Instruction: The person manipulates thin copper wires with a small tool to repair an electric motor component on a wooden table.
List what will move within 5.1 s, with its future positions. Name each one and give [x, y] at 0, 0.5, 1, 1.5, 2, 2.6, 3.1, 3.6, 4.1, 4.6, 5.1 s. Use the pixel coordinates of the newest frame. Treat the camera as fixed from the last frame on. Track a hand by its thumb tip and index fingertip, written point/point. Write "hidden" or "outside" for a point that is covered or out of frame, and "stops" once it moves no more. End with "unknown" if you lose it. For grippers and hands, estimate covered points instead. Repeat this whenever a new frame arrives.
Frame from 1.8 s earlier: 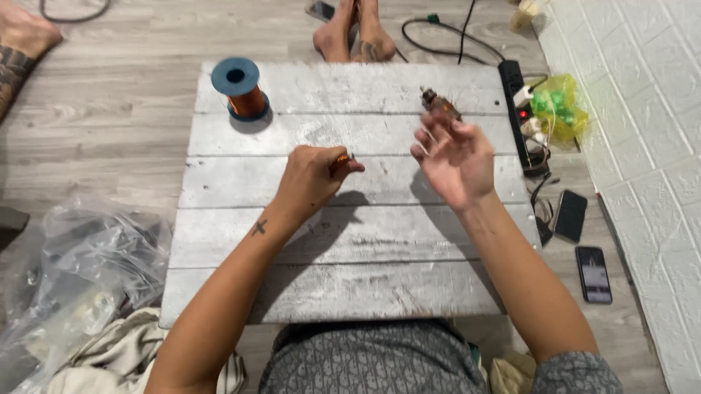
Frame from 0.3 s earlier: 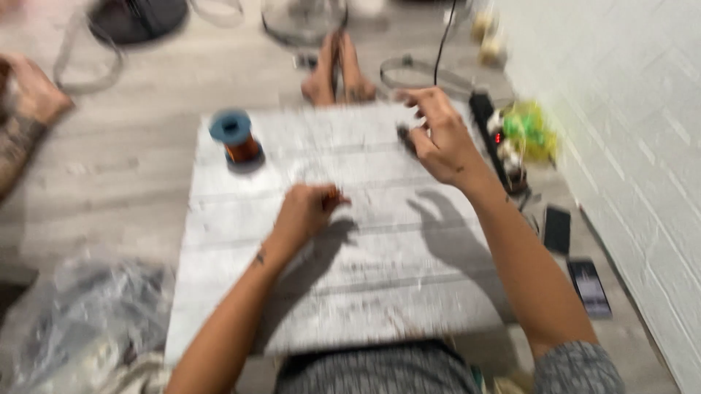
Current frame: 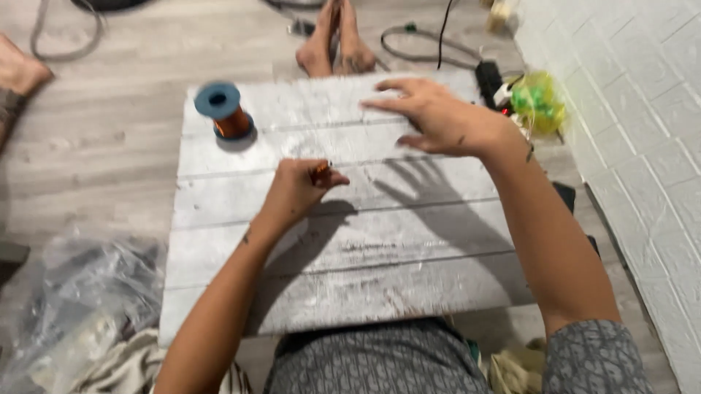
thin tool wrapped in copper wire: [320, 173] [327, 173] [327, 170] [323, 164] [322, 164] [329, 169] [328, 169] [317, 159] [362, 175] [327, 157] [322, 155]
left hand: [346, 181]/[321, 189] [354, 188]/[322, 194] [347, 181]/[312, 189] [350, 180]/[321, 189] [346, 182]/[321, 190] [353, 180]/[324, 188] [348, 178]/[316, 184] [350, 172]/[314, 184] [367, 186]/[354, 190] [357, 177]/[331, 184] [334, 163]/[331, 156]
right hand: [401, 144]/[369, 104] [387, 180]/[384, 177] [416, 171]/[395, 175] [420, 164]/[393, 151] [403, 155]/[413, 161] [395, 154]/[383, 111] [402, 161]/[413, 97] [464, 180]/[503, 140] [373, 187]/[397, 122] [359, 174]/[351, 170] [363, 169]/[358, 170]

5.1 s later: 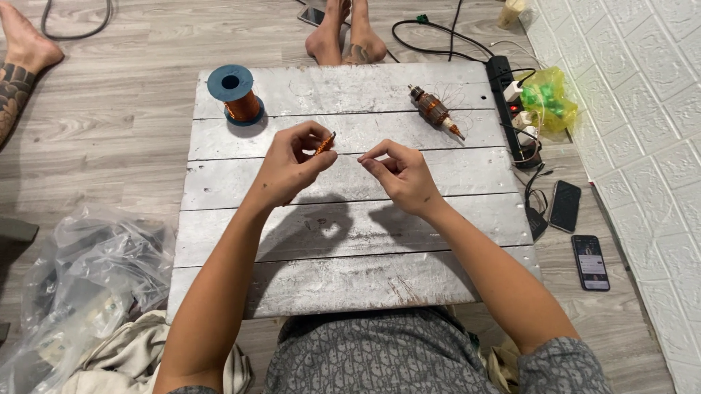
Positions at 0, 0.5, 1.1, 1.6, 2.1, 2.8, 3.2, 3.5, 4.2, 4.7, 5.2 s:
thin tool wrapped in copper wire: [323, 147] [323, 137] [314, 169] [335, 153] [339, 159] [336, 168] [329, 176] [337, 172] [332, 161] [338, 170] [333, 186]
left hand: [336, 155]/[333, 148] [331, 138]/[332, 133] [351, 178]/[350, 176] [344, 157]/[341, 158] [344, 164]/[339, 165] [344, 171]/[338, 176] [353, 177]/[349, 190] [343, 173]/[338, 179] [343, 162]/[338, 172] [344, 174]/[338, 179] [351, 190]/[343, 201]
right hand: [366, 162]/[360, 163] [366, 155]/[364, 151] [363, 160]/[360, 159] [356, 164]/[355, 164] [358, 168]/[358, 166] stops

